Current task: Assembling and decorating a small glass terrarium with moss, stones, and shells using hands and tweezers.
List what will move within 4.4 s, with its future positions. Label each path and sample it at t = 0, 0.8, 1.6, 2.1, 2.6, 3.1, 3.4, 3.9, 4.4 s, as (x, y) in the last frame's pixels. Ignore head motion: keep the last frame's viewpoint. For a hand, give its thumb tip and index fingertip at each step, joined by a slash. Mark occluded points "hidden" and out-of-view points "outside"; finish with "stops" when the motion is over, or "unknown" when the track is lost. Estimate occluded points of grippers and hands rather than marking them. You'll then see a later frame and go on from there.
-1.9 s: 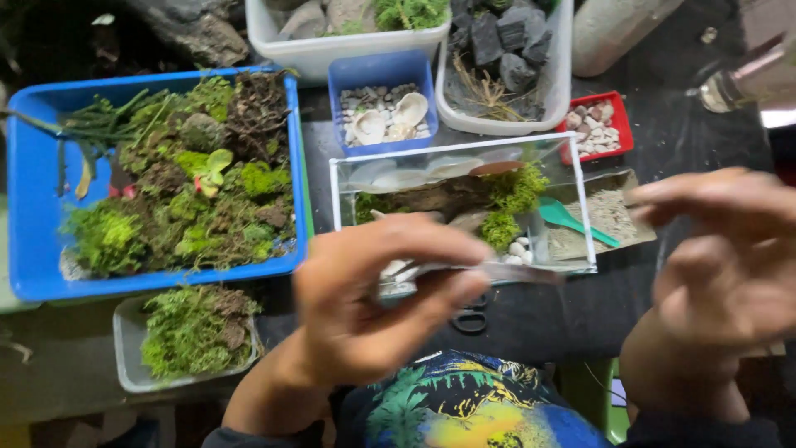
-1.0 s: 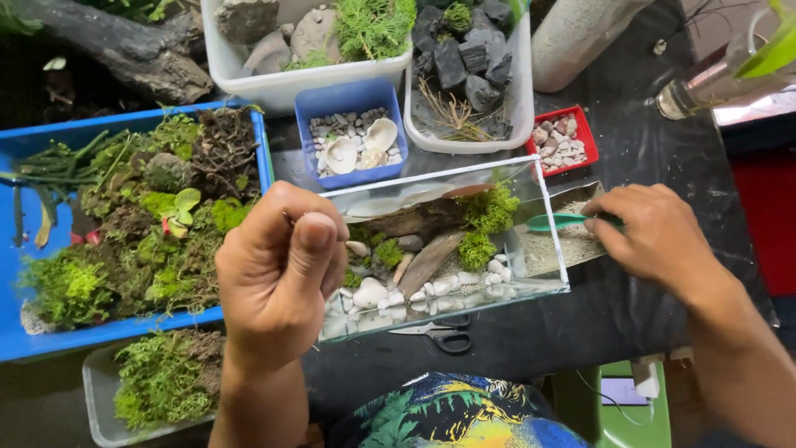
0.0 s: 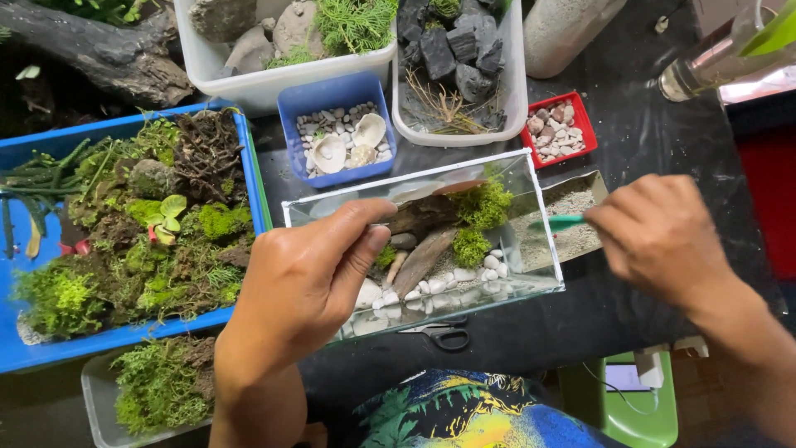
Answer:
green plastic spoon: (565, 223) (544, 240) (589, 225) (596, 219) (543, 230) (457, 274) stops
right hand: (598, 220)/(590, 215) (580, 229)/(571, 223) (612, 220)/(605, 213) (624, 219)/(612, 209) (582, 209)/(575, 207) (513, 241)/(510, 249) (512, 245)/(515, 255) (502, 252)/(504, 258) (505, 252)/(507, 259)

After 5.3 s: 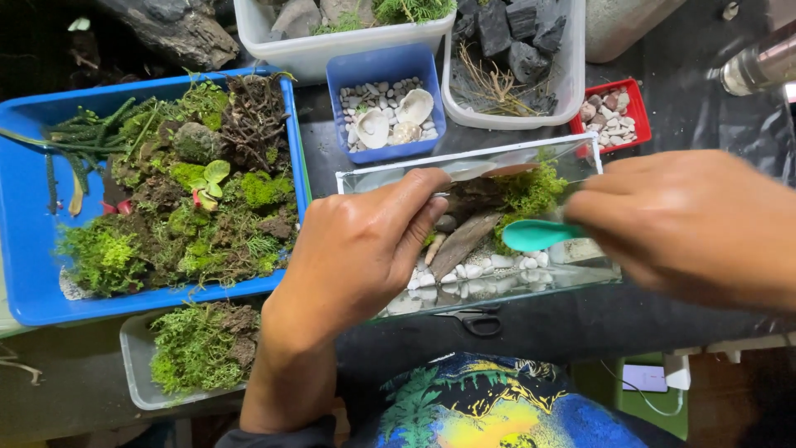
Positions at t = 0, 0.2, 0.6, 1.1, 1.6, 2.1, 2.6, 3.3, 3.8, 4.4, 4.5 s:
metal tweezers: (440, 194) hidden hidden hidden (391, 217) (432, 149) (389, 76) (372, 92) (440, 81) (572, 130) (574, 130)
green plastic spoon: (547, 233) (632, 217) (627, 213) (594, 218) stops
left hand: (439, 207)/(438, 189) (439, 208)/(441, 187) (445, 208)/(452, 192) (461, 198)/(483, 159) (341, 164)/(373, 158) (369, 170)/(367, 133) (247, 140)/(218, 78) (260, 134)/(262, 92) (336, 90)/(347, 101) (361, 91)/(364, 113) (359, 91)/(363, 114)
right hand: (595, 219)/(588, 226) (697, 220)/(668, 200) (663, 219)/(654, 208) (655, 160)/(655, 152) (653, 93)/(651, 82) (475, 175)/(433, 131) (451, 59)/(446, 82) (418, 88)/(416, 90) (467, 77)/(484, 76) (600, 146)/(597, 129) (605, 146)/(601, 129)

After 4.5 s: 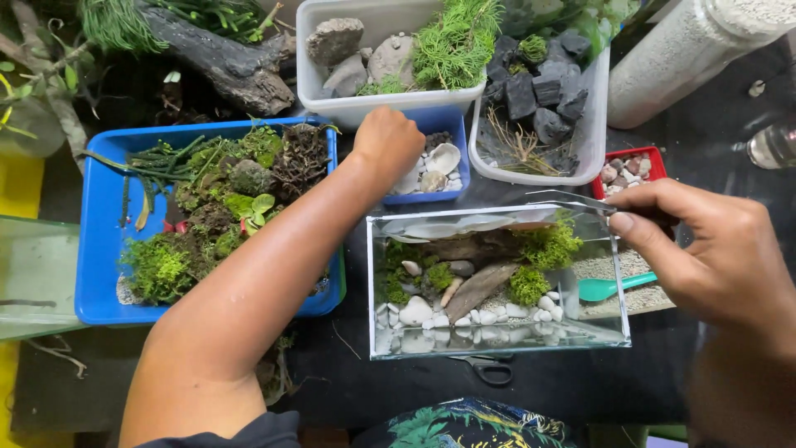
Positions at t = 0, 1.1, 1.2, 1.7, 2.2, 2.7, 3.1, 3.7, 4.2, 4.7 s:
metal tweezers: (587, 202) (556, 247) (559, 248) (549, 256) (550, 254) (548, 253) (547, 259) hidden hidden hidden
small white pebble: hidden (485, 258) (488, 261) (489, 259) (492, 260) (494, 259) (504, 271) hidden hidden hidden
left hand: (394, 143)/(395, 162) (475, 270)/(489, 253) (477, 270)/(493, 254) (479, 269)/(493, 250) (480, 270)/(496, 250) (485, 277)/(494, 243) (480, 269)/(490, 235) (480, 272)/(488, 244) (488, 277)/(488, 246) (491, 279)/(488, 247)
right hand: (615, 220)/(613, 204) (579, 257)/(576, 241) (579, 260)/(576, 244) (568, 263)/(565, 254) (570, 255)/(570, 256) (569, 255)/(565, 255) (570, 264)/(574, 256) (552, 287)/(548, 295) stops

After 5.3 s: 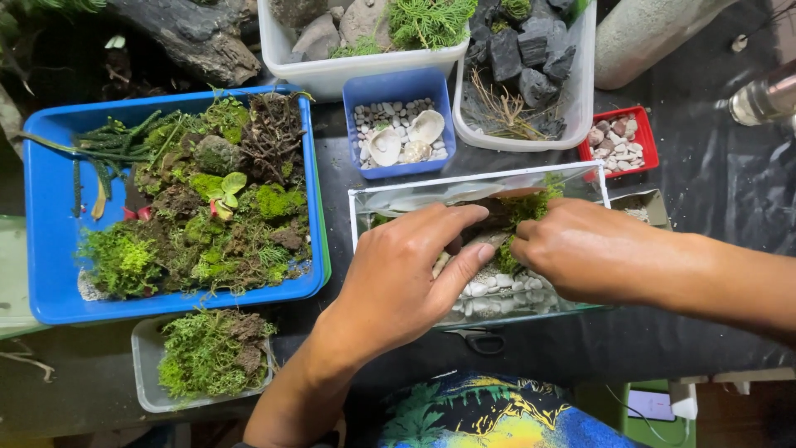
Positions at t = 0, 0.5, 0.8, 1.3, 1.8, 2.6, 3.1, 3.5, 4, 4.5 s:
metal tweezers: hidden hidden (569, 226) (574, 227) (577, 223) (575, 213) (571, 212) (571, 200) (568, 178) (549, 207)
oblong white pebble: hidden hidden hidden hidden hidden hidden hidden (407, 106) (473, 150) (490, 210)
left hand: (490, 249)/(484, 215) (489, 251)/(483, 216) (475, 241)/(486, 213) (370, 154)/(384, 144) (368, 111)/(379, 117) (374, 130)/(379, 140) (382, 128)/(385, 135) (395, 104)/(401, 105) (470, 152)/(477, 158) (486, 210)/(486, 220)
right hand: (554, 251)/(542, 260) (572, 239)/(564, 259) (593, 230)/(591, 212) (596, 237)/(591, 217) (597, 231)/(593, 217) (594, 223)/(590, 207) (592, 221)/(588, 204) (590, 212)/(592, 194) (592, 193)/(594, 170) (571, 213)/(572, 200)

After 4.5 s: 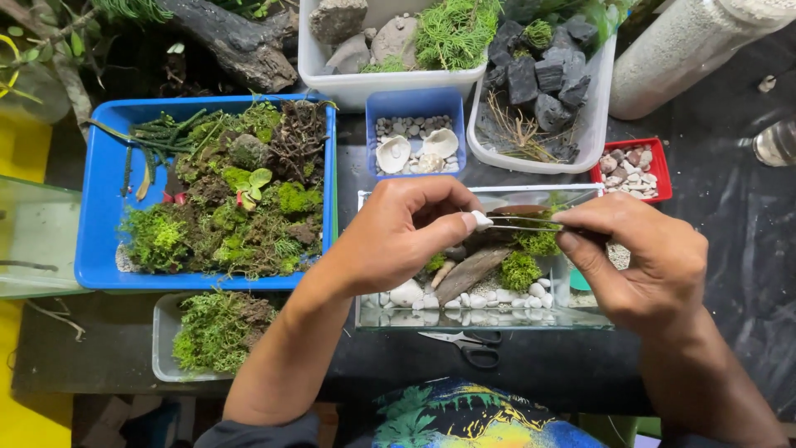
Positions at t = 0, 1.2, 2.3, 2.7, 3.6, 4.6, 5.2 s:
metal tweezers: (541, 224) (533, 236) (520, 281) (518, 292) (519, 291) (567, 247) (557, 231)
oblong white pebble: (481, 220) (482, 241) hidden hidden hidden hidden hidden
left hand: (477, 220)/(478, 230) (480, 221)/(478, 231) (474, 226)/(473, 226) (474, 225)/(473, 227) (475, 227)/(474, 228) (405, 132)/(422, 121) (399, 145)/(406, 141)
right hand: (561, 232)/(563, 219) (549, 239)/(551, 237) (555, 277)/(545, 280) (559, 281)/(548, 284) (556, 281)/(549, 283) (583, 255)/(587, 241) (572, 246)/(572, 224)

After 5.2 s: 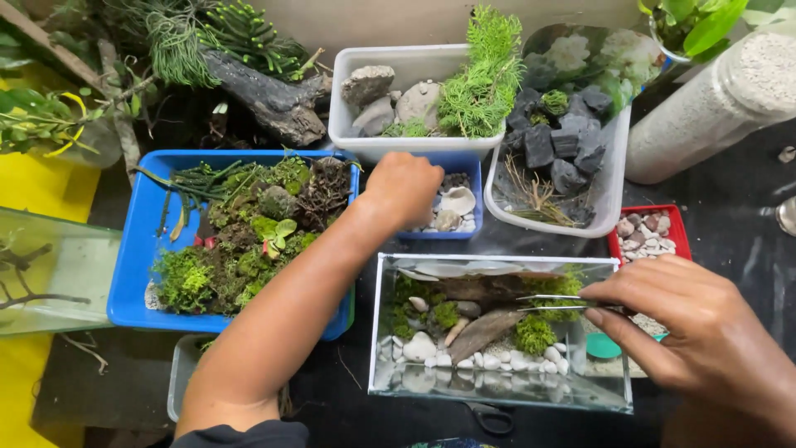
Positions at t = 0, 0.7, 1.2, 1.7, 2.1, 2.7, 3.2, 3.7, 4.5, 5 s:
metal tweezers: (572, 302) (569, 290) (565, 289) (564, 289) (565, 288) (566, 289) (567, 291) (568, 289) (565, 273) (555, 285)
tiny white pebble: hidden hidden hidden hidden hidden hidden hidden hidden (485, 262) (492, 284)
white ribbed seashell: (458, 202) (458, 198) hidden hidden hidden hidden hidden hidden (428, 188) (428, 188)
left hand: (418, 198)/(424, 194) (423, 187)/(433, 188) (437, 192)/(447, 185) (435, 205)/(448, 197) (435, 200)/(447, 200) (426, 195)/(441, 197) (420, 187)/(437, 189) (447, 192)/(445, 192) (479, 265)/(485, 261) (485, 289)/(486, 284)
right hand: (588, 320)/(588, 297) (586, 306)/(584, 286) (582, 304)/(580, 285) (580, 303)/(578, 284) (579, 303)/(579, 284) (579, 301)/(578, 288) (579, 302)/(577, 289) (580, 301)/(579, 287) (587, 287)/(592, 271) (568, 299)/(569, 281)

